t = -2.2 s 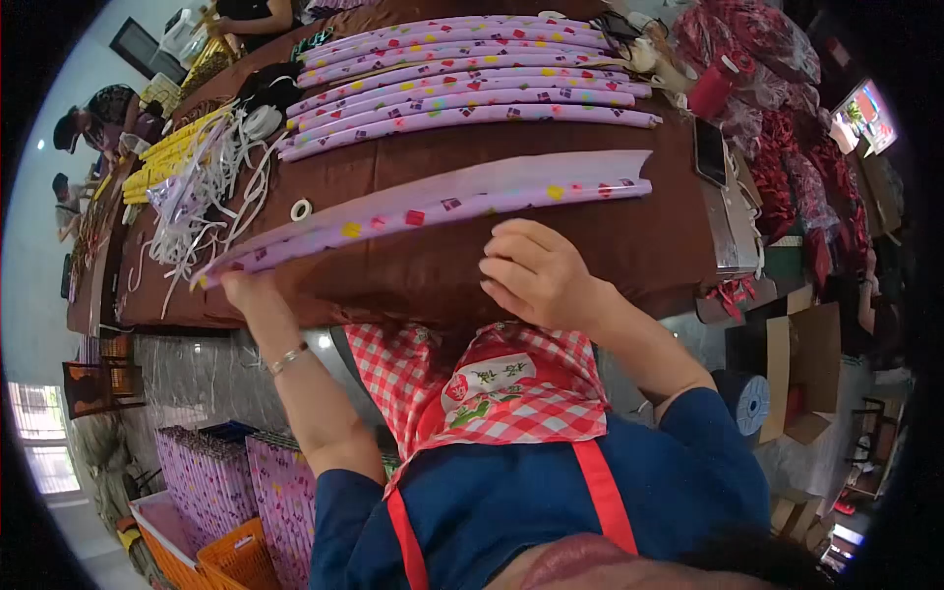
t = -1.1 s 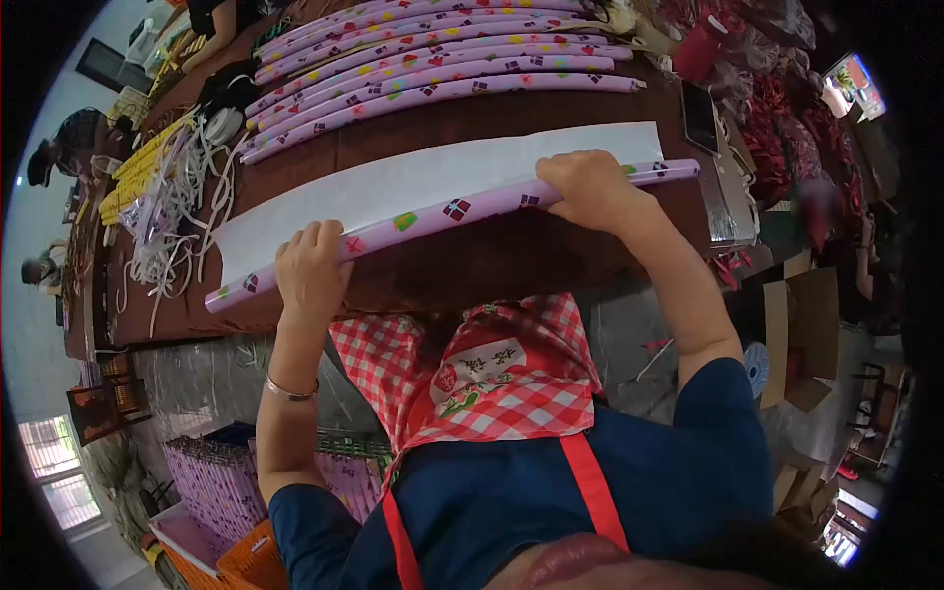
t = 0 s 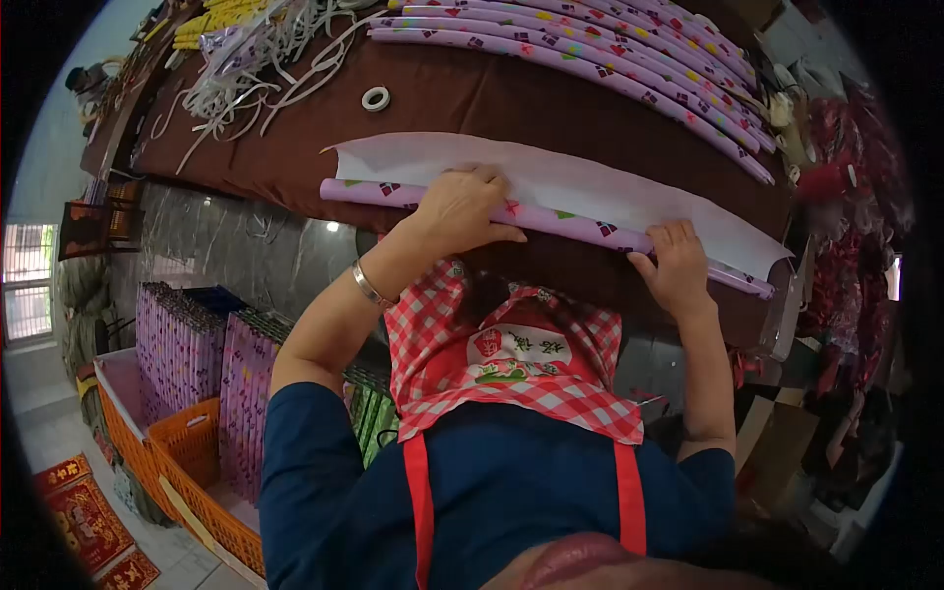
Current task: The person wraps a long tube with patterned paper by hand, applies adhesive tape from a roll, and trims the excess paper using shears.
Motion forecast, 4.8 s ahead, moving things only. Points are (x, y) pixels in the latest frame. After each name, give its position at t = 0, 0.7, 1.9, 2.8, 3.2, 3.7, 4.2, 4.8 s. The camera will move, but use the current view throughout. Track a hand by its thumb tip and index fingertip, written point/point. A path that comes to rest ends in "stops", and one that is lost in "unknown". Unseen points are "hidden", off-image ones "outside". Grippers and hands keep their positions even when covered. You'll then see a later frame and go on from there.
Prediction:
tube wrapped in purple gift-patterned paper: (561, 223) (536, 215) (561, 225) (596, 229) (577, 232) (541, 194) (531, 183) (585, 202)
white tape roll: (376, 99) (376, 99) (376, 99) (376, 99) (376, 99) (376, 99) (376, 99) (610, 122)
left hand: (518, 241)/(496, 197) (356, 149)/(339, 118) (421, 163)/(423, 149) (424, 161)/(425, 144) (382, 151)/(381, 141) (453, 167)/(448, 161) (445, 136)/(436, 133) (590, 110)/(600, 119)
right hand: (628, 256)/(651, 238) (622, 248)/(644, 227) (640, 240)/(653, 200) (693, 245)/(710, 235) (635, 235)/(650, 241) (645, 196)/(662, 213) (643, 200)/(660, 210) (640, 204)/(655, 212)

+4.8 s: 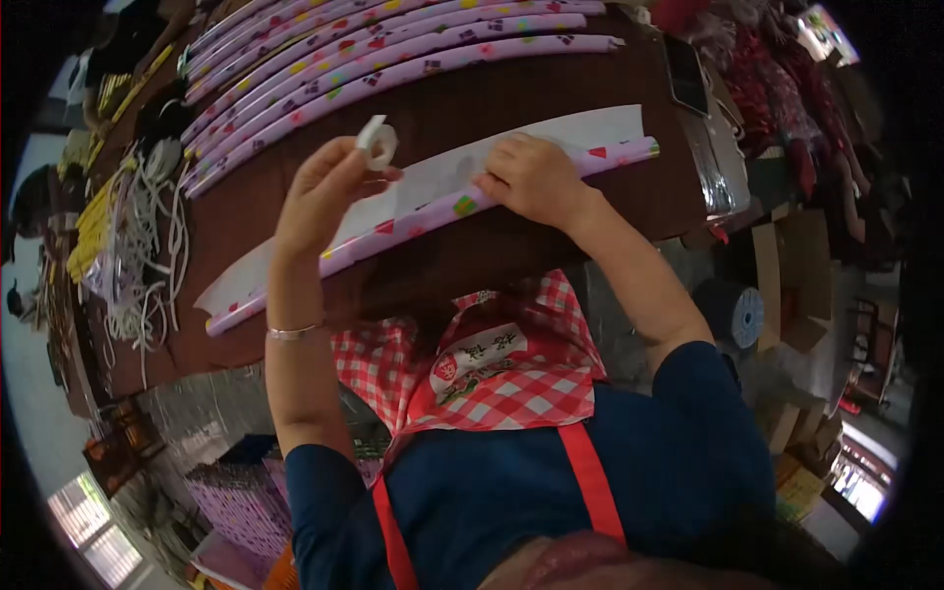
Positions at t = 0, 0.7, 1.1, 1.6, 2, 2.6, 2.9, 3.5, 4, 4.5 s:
tube wrapped in purple gift-patterned paper: (425, 218) (499, 183) (501, 184) (501, 189) (496, 198) (501, 200) (501, 201) (500, 199) (499, 200) (495, 214)
white tape roll: (378, 143) (535, 129) (545, 143) (532, 148) (510, 143) (476, 147) (480, 143) (478, 145) (469, 144) (465, 151)
left hand: (349, 151)/(370, 146) (526, 134)/(539, 132) (536, 157)/(549, 152) (541, 151)/(538, 160) (520, 144)/(516, 155) (473, 147)/(467, 154) (476, 144)/(470, 152) (481, 147)/(467, 154) (478, 150)/(465, 151) (478, 155)/(460, 156)
right hand: (477, 179)/(500, 173) (564, 159)/(574, 151) (568, 142)/(570, 135) (598, 127)/(601, 127) (625, 116)/(627, 119) (635, 113)/(636, 117) stops

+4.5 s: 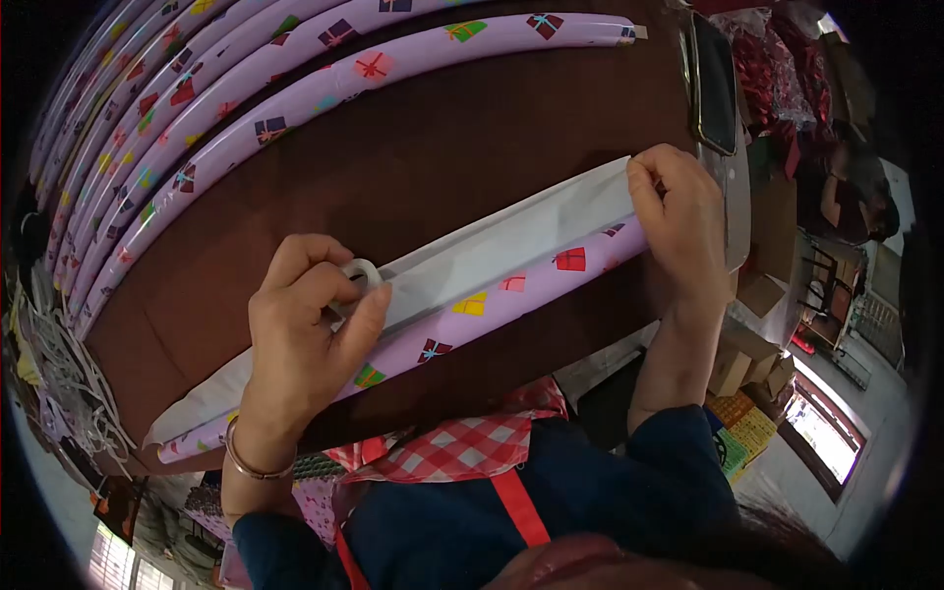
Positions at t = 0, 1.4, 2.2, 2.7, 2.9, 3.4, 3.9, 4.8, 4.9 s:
tube wrapped in purple gift-patterned paper: (419, 342) (428, 343) (429, 341) (391, 357) (392, 355) (369, 359) (341, 366) (315, 367) (313, 368)
white tape roll: (358, 282) hidden hidden hidden hidden (255, 336) (181, 441) (166, 414) (166, 412)
left hand: (381, 294)/(353, 298) (372, 281)/(344, 303) (372, 278)/(356, 290) (372, 274)/(350, 289) (374, 273)/(346, 290) (267, 366)/(236, 356) (177, 445)/(185, 445) (169, 401)/(168, 409) (168, 400)/(166, 407)
right hand: (639, 167)/(642, 171) (637, 160)/(641, 165) (640, 160)/(653, 161) (439, 349)/(435, 292) (422, 360)/(422, 292) (433, 348)/(423, 291) (432, 340)/(428, 281) stops

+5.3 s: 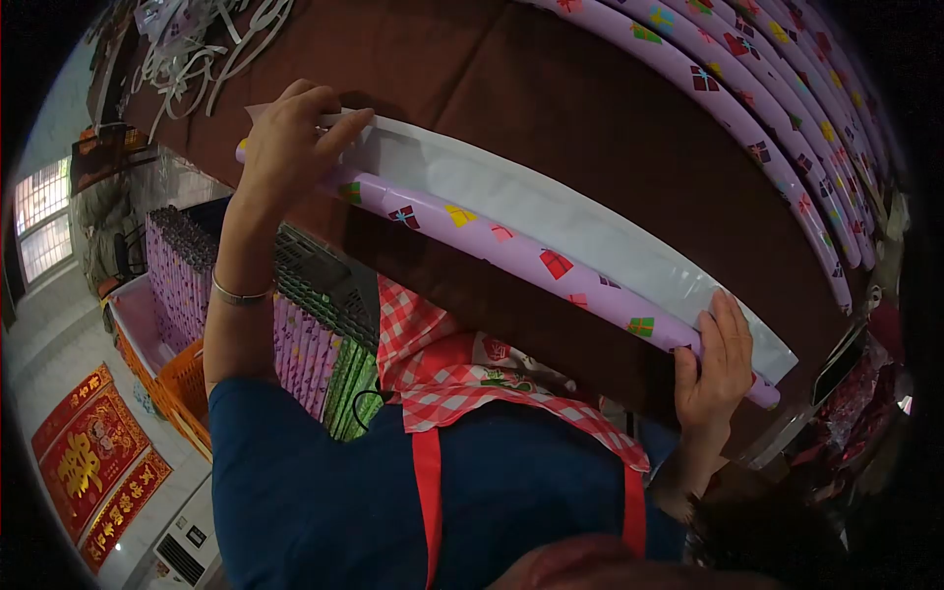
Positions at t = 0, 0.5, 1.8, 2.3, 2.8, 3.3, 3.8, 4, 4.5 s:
tube wrapped in purple gift-patterned paper: (537, 257) (536, 256) (519, 246) (519, 251) (517, 247) (519, 242) (521, 246) (520, 245) (529, 242)
white tape roll: (327, 121) (336, 121) hidden (336, 140) (336, 140) (336, 140) (336, 137) (329, 129) (332, 112)
left hand: (364, 117)/(335, 114) (369, 117)/(336, 115) (264, 111)/(267, 110) (278, 106)/(274, 112) (276, 103)/(260, 98) (289, 98)/(276, 93) (338, 154)/(306, 134) (337, 142)/(306, 124) (338, 123)/(304, 110)

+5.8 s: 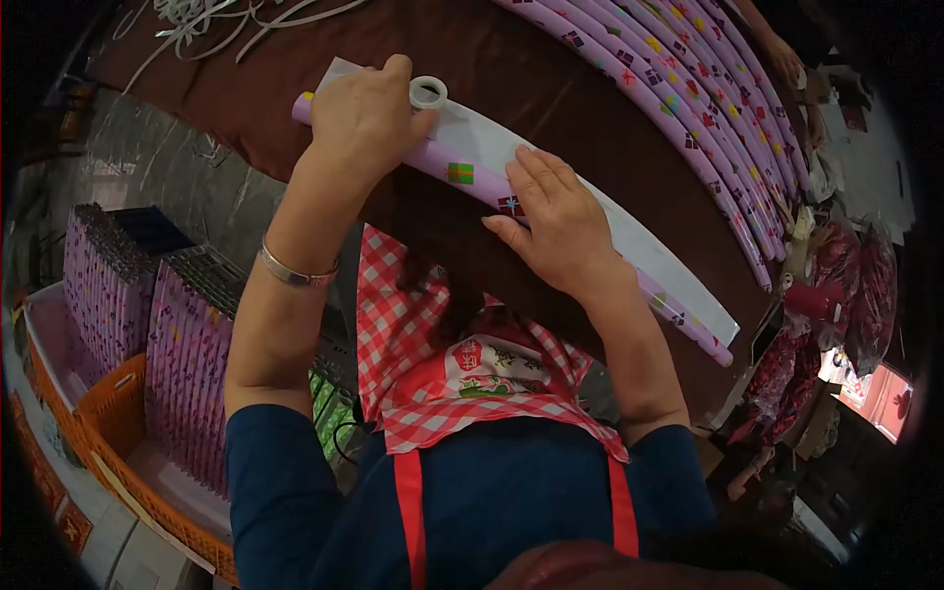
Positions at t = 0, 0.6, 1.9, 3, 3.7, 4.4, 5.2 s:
white tape roll: (426, 93) (425, 93) (344, 70) (362, 41) (324, 50) (290, 61) (294, 61)
left hand: (421, 110)/(391, 92) (416, 110)/(390, 86) (366, 77)/(344, 94) (396, 40)/(348, 52) (461, 38)/(421, 43) (312, 62)/(300, 74) (317, 68)/(312, 69)
right hand: (491, 221)/(514, 165) (445, 197)/(465, 140) unknown

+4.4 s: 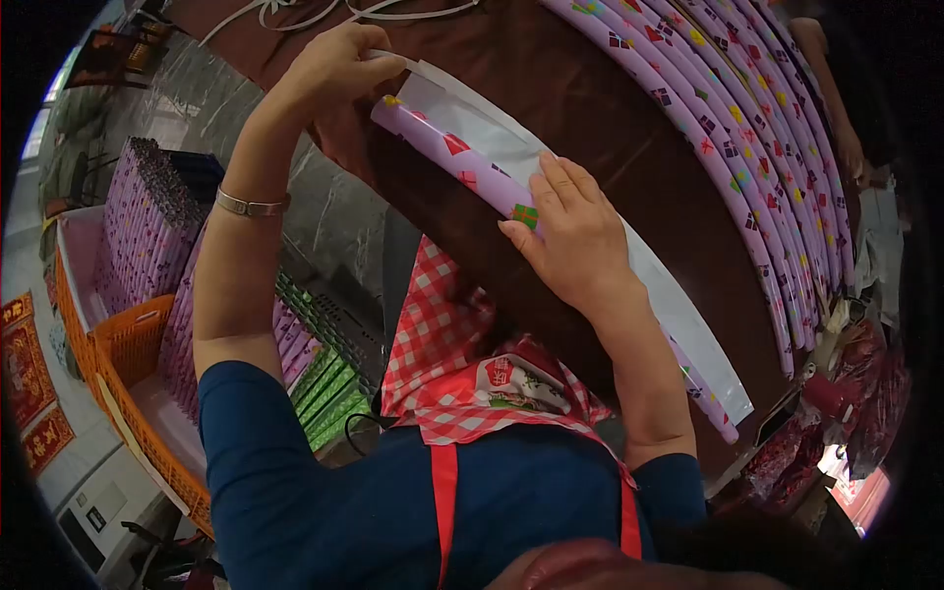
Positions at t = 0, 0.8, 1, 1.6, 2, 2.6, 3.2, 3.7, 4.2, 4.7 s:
tube wrapped in purple gift-patterned paper: (608, 288) (609, 286) (609, 287) (608, 290) (636, 316) (631, 303) stops
white tape roll: (379, 58) (383, 59) (387, 60) (416, 57) (440, 88) (502, 130) (502, 130) (502, 130) (502, 130) (485, 125)
left hand: (402, 64)/(387, 72) (406, 72)/(400, 70) (409, 77)/(397, 70) (426, 75)/(414, 63) (446, 102)/(428, 86) (446, 109)/(450, 90) (438, 89)/(433, 83) (564, 251)/(575, 212) (543, 220)/(534, 179) (491, 141)/(465, 122)

